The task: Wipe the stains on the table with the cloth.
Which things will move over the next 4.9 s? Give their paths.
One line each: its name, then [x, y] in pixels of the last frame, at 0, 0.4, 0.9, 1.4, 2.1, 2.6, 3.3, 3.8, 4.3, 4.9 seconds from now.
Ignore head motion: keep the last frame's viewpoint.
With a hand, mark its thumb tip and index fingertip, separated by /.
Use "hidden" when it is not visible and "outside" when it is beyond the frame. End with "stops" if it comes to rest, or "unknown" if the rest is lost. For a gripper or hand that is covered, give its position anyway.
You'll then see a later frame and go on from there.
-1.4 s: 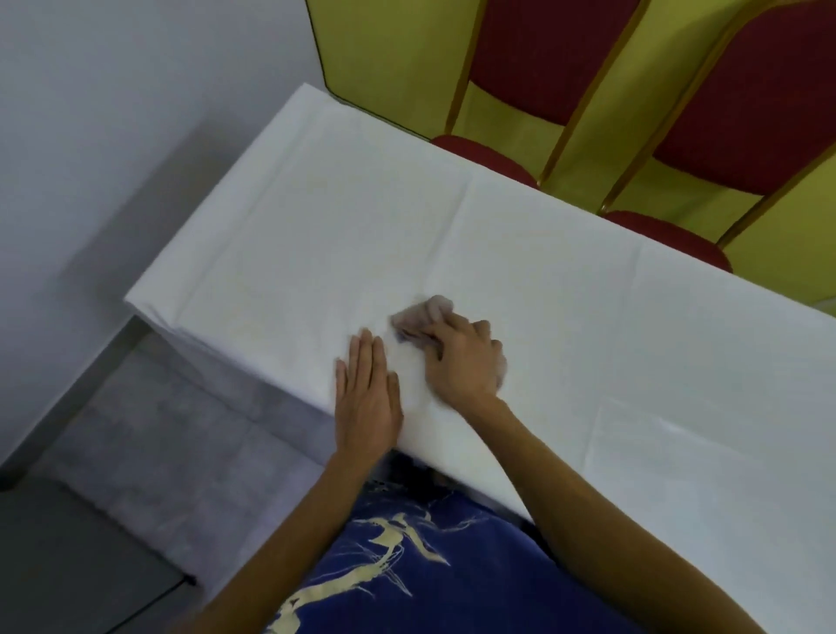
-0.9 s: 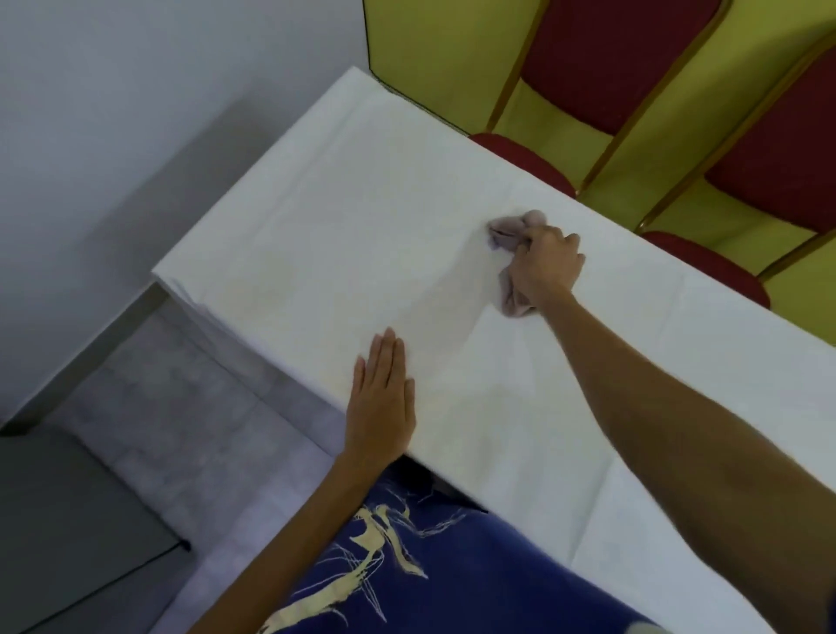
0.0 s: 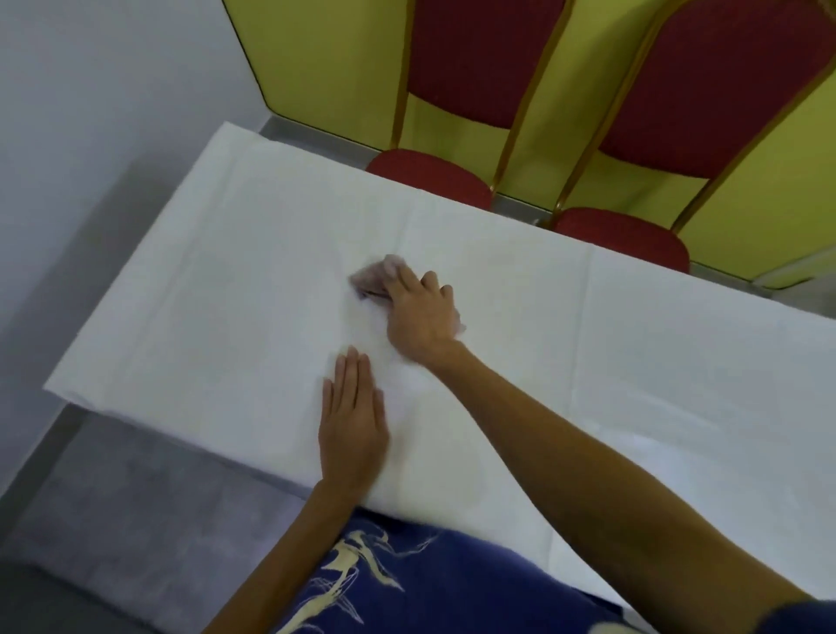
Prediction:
grey-brown wiping cloth: [392, 288] [616, 331] [578, 406] [533, 400] [608, 454] outside [785, 419] [603, 408] [813, 385] [596, 406]
left hand: [371, 394]/[357, 362] [376, 395]/[362, 361] [438, 386]/[431, 351] [481, 414]/[484, 373] [543, 436]/[533, 394] [566, 454]/[546, 409] [573, 456]/[554, 409] [567, 456]/[552, 410] stops
right hand: [398, 310]/[392, 272] [617, 340]/[643, 315] [593, 424]/[583, 392] [535, 448]/[532, 412] [616, 491]/[610, 443] outside [801, 432]/[800, 395] [608, 442]/[608, 399] [829, 381]/outside [598, 455]/[596, 412]

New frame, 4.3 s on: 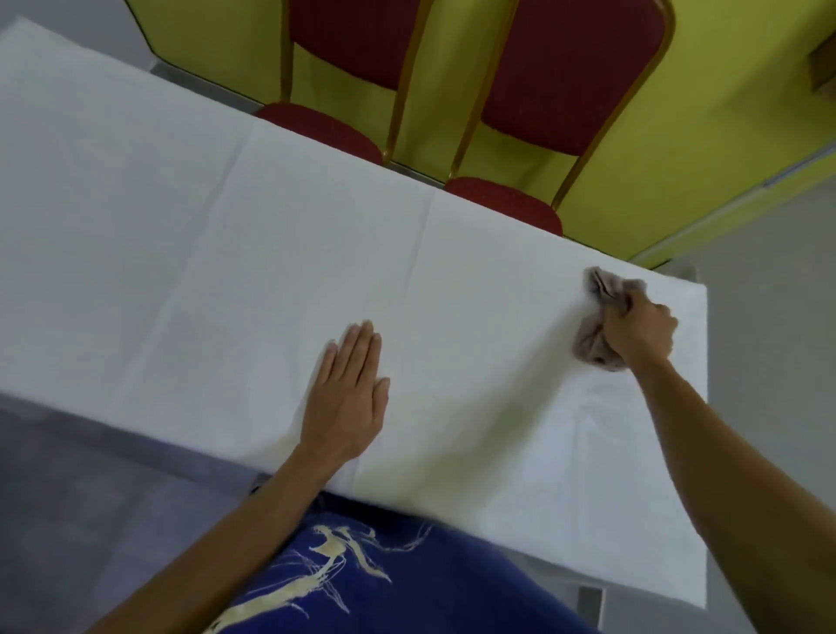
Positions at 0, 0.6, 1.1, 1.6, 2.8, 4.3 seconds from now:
grey-brown wiping cloth: [609, 314] [405, 327] [573, 425] [609, 481] [423, 436] [319, 400]
left hand: [381, 377]/[369, 336] [381, 383]/[368, 338] [369, 413]/[351, 368] [374, 417]/[353, 371] [185, 414]/[175, 367] [128, 395]/[116, 343]
right hand: [616, 307]/[629, 302] [402, 374]/[407, 334] [538, 445]/[568, 424] [619, 527]/[628, 494] [395, 472]/[424, 446] [297, 436]/[330, 401]

